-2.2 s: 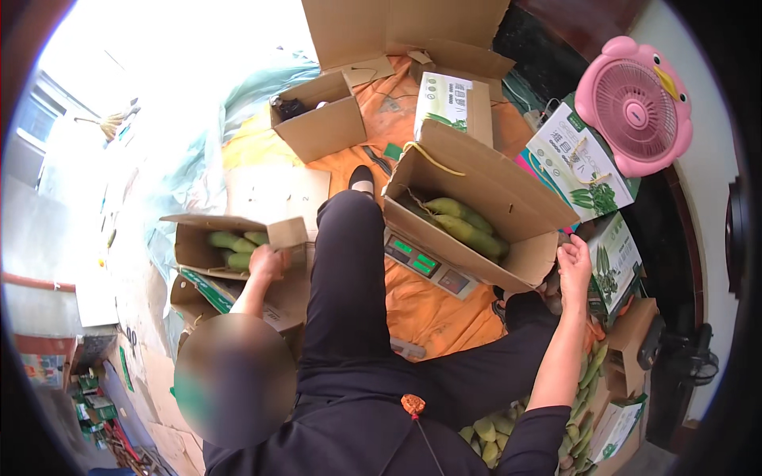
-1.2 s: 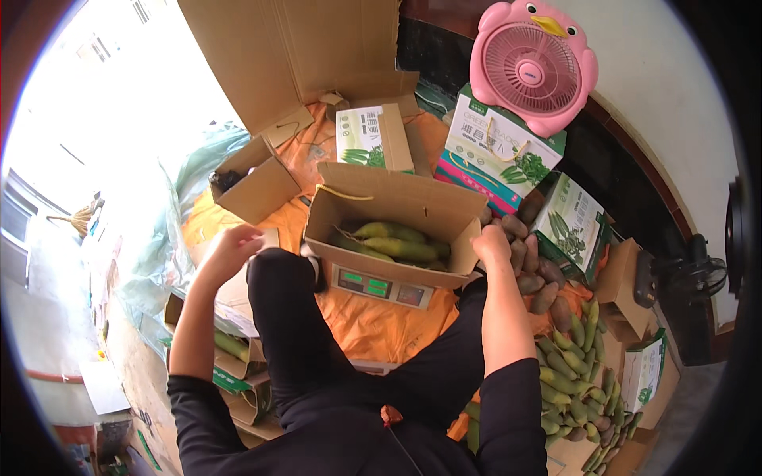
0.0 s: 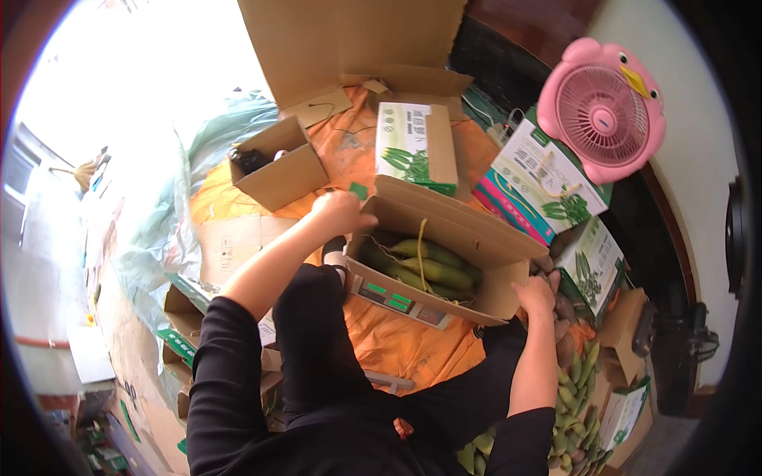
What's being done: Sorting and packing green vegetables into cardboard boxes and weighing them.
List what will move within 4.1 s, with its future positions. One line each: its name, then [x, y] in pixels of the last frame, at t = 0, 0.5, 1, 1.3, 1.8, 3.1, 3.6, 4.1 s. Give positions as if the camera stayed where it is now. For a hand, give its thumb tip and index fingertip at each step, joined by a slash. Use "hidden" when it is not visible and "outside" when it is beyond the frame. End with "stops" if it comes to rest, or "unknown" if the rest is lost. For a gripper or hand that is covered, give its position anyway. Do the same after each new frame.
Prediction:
open cardboard box of green radishes with yellow cord: [438, 256] [423, 245] [311, 202] [228, 241] [232, 281] [236, 275] stops
left hand: [373, 218]/[351, 214] [351, 223]/[337, 223] [234, 197]/[227, 200] [167, 243]/[166, 244] [180, 261]/[181, 260] unknown
right hand: [514, 285]/[524, 286] [514, 273]/[520, 273] [406, 203]/[423, 211] [290, 243]/[305, 242] [285, 289]/[295, 285] [456, 273]/[458, 271] [455, 238]/[457, 238] [440, 196]/[451, 193]

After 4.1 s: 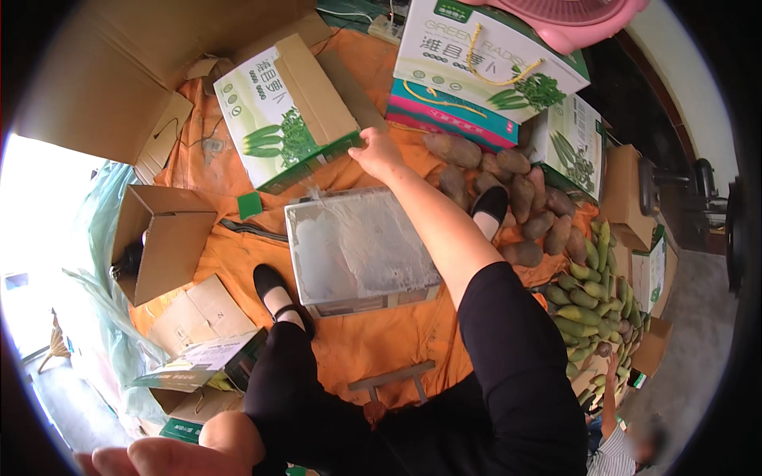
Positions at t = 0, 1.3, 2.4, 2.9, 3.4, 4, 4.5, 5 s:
white and green radish carton with green tab: [289, 113] [347, 210] [323, 238] [312, 239] [307, 233] [287, 246] [321, 245] [279, 253]
green radish: hidden hidden [527, 371] [527, 370] [519, 355] [669, 431] [416, 297] hidden
right hand: [348, 153]/[361, 138] [437, 266]/[434, 254] [486, 371]/[486, 368] [508, 366]/[511, 352] [504, 357]/[514, 345] [584, 425]/[656, 356] [368, 287]/[370, 269] [498, 390]/[507, 356]

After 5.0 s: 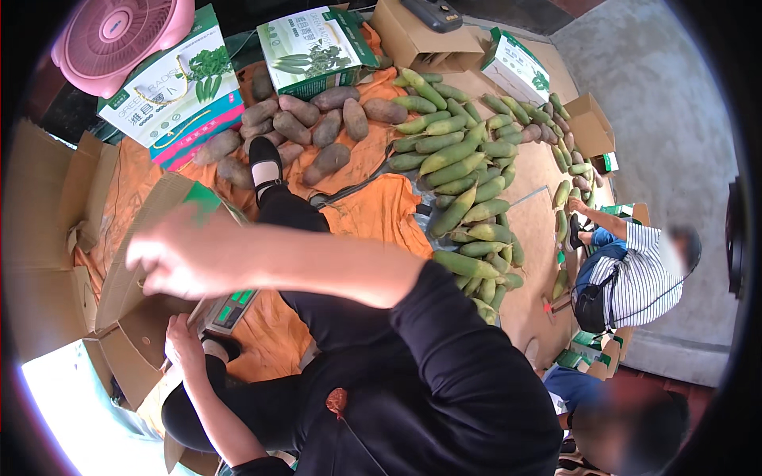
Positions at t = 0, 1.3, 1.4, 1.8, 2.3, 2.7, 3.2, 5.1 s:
white and green radish carton with green tab: [149, 303] [172, 283] [171, 286] [176, 278] [175, 280] [161, 269] [158, 255] [167, 277]
green radish: hidden [444, 274] [441, 271] [413, 215] [172, 146] [151, 302] hidden [197, 270]
right hand: [161, 282]/[151, 258] [449, 275]/[450, 263] [447, 275]/[448, 261] [408, 228]/[418, 198] [177, 217]/[156, 115] [168, 296]/[145, 284] [142, 305]/[139, 293] [371, 259]/[369, 253]

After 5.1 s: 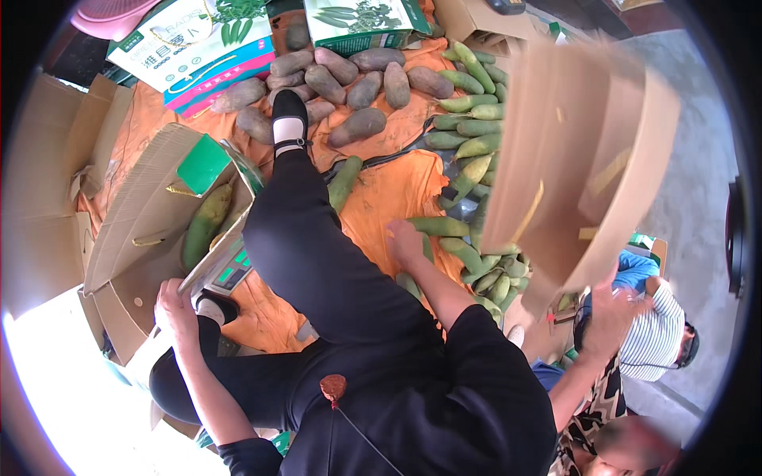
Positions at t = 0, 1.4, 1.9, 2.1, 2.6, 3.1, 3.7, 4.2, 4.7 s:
white and green radish carton with green tab: [167, 238] [180, 237] [181, 240] [180, 232] [178, 233] [179, 234] [167, 248] [172, 237] [176, 226]
empty white and green radish carton: [577, 167] outside outside stops
green radish: hidden [420, 254] [420, 254] [420, 254] [424, 258] [421, 209] [143, 167] [207, 234] [207, 234]
right hand: [388, 238]/[387, 231] [445, 38]/[471, 53] [400, 44]/[410, 38] [404, 148]/[409, 139] [416, 253]/[433, 239] [417, 220]/[429, 197] [129, 218]/[81, 162] [273, 138]/[273, 117] [430, 238]/[444, 234]

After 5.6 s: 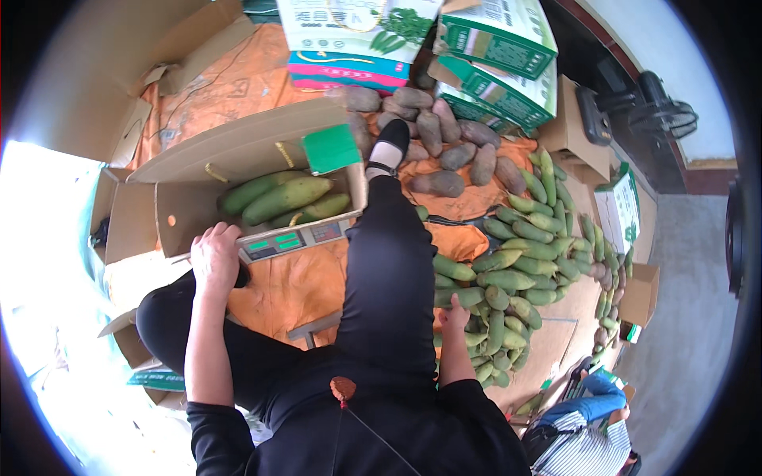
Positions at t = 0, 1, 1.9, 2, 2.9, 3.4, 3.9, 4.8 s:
white and green radish carton with green tab: [256, 184] [231, 197] [250, 180] [249, 177] [242, 183] [259, 179] [255, 182] [251, 187]
green radish: [445, 317] [251, 135] [244, 187] stops
green radish: hidden hidden hidden hidden hidden hidden [457, 254] [305, 210]
right hand: [455, 294]/[459, 299] [254, 188]/[256, 128] [410, 270]/[412, 267] [401, 274]/[402, 268] [407, 296]/[420, 292] [421, 302]/[424, 304] [443, 269]/[457, 251] [338, 164]/[344, 127]

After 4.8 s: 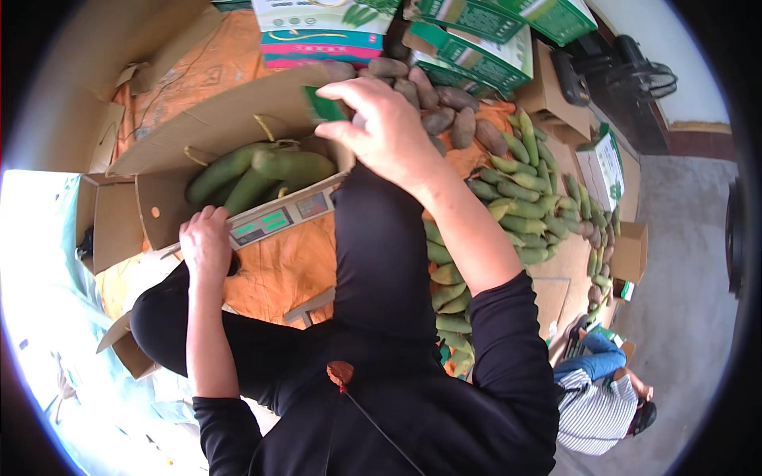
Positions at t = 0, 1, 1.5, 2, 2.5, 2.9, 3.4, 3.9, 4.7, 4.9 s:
white and green radish carton with green tab: [238, 167] [242, 163] [242, 164] [241, 165] [236, 166] [240, 163] [253, 157] [239, 163] stops
green radish: hidden hidden hidden [474, 136] [301, 139] stops
green radish: hidden hidden hidden hidden hidden hidden [459, 249] [448, 244] [461, 195] [472, 144]
left hand: [225, 227]/[224, 221] [226, 231]/[230, 225] [229, 227]/[233, 226] [239, 232]/[235, 221] [236, 238]/[227, 221] [232, 239]/[219, 210] [237, 234]/[225, 202] [225, 242]/[210, 208] [225, 236]/[220, 231] [227, 235]/[222, 231]
right hand: [328, 130]/[332, 93] [422, 230]/[420, 217] [427, 229]/[435, 214] [466, 147]/[504, 119] [273, 179]/[262, 118] [383, 121]/[391, 102] [425, 244]/[430, 239] [438, 256]/[459, 246] [450, 209]/[473, 190] [464, 157]/[499, 127]

